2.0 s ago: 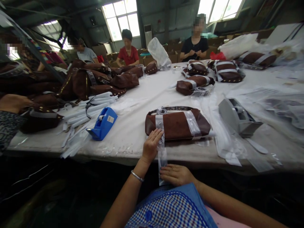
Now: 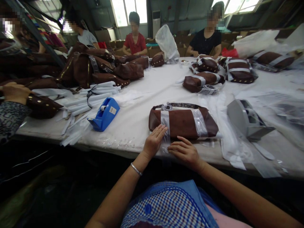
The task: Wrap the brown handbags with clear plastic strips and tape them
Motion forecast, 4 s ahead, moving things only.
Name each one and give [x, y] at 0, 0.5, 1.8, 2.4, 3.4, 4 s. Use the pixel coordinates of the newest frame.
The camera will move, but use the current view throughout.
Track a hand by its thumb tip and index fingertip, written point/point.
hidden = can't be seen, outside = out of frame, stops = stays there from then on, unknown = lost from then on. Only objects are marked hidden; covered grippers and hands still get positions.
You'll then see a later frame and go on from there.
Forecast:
clear plastic strip: [166, 139] [166, 135] [166, 128] [165, 121] stops
left hand: [158, 137]/[168, 128] [163, 138]/[169, 130] [163, 138]/[168, 131] [164, 139]/[167, 129] [167, 136]/[170, 126] [167, 136]/[171, 126]
right hand: [173, 151]/[168, 152] [171, 147]/[167, 147] [175, 138]/[167, 137] [165, 123]/[167, 123] [256, 114]/[255, 119] [275, 137]/[267, 140]

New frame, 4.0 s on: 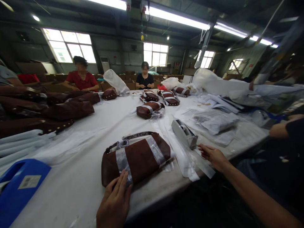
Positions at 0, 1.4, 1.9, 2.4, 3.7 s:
left hand: [128, 185]/[128, 171] [124, 183]/[122, 169] [124, 183]/[122, 170] [124, 184]/[122, 171] [119, 170]/[121, 159]

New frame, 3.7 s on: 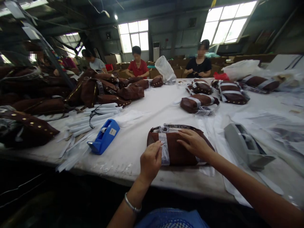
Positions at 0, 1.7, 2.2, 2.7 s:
brown leather handbag: [131, 93] [135, 89] [136, 91] [165, 132]
left hand: [162, 149]/[165, 142] [130, 89]/[126, 84] [134, 93]/[133, 92] [142, 127]/[141, 126]

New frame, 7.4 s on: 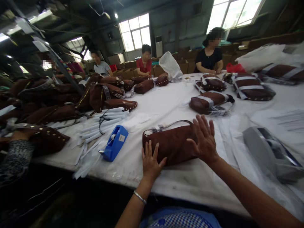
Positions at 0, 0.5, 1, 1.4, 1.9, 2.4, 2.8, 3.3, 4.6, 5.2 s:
brown leather handbag: [171, 145] [171, 144] [172, 142] [169, 143] [169, 137] [152, 142] [165, 152] [166, 151] [162, 151] [165, 151]
left hand: [164, 156]/[158, 143] [164, 156]/[152, 143] [163, 158]/[149, 143] [162, 157]/[151, 143] [156, 154]/[146, 142] [170, 155]/[173, 146] [161, 171]/[161, 159] [152, 172]/[162, 164] [163, 161]/[160, 149] [163, 160]/[161, 148]
right hand: [186, 138]/[192, 122] [174, 142]/[179, 127] [161, 145]/[161, 130] [180, 141]/[180, 130] [200, 135]/[186, 137] [162, 144]/[162, 129] [184, 159]/[171, 148] [186, 162]/[176, 154] [179, 146]/[181, 133] [173, 150]/[170, 139]

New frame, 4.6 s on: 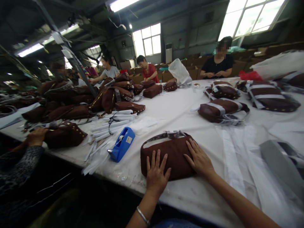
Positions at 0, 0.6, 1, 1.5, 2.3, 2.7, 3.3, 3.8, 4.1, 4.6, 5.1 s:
white paper roll: hidden hidden hidden hidden [183, 168] [172, 186] [190, 173] [188, 173] [188, 173] [188, 173] [200, 163]
left hand: [168, 167]/[166, 154] [169, 166]/[167, 153] [174, 180]/[173, 163] unknown
right hand: [186, 153]/[189, 139] [179, 156]/[177, 145] [175, 150]/[171, 139] [126, 112]/[127, 108] [221, 164]/[214, 156] [213, 177]/[207, 170] [221, 174]/[215, 166] [206, 171]/[203, 159] [195, 175]/[184, 164] [204, 177]/[200, 171] [198, 162]/[193, 163]

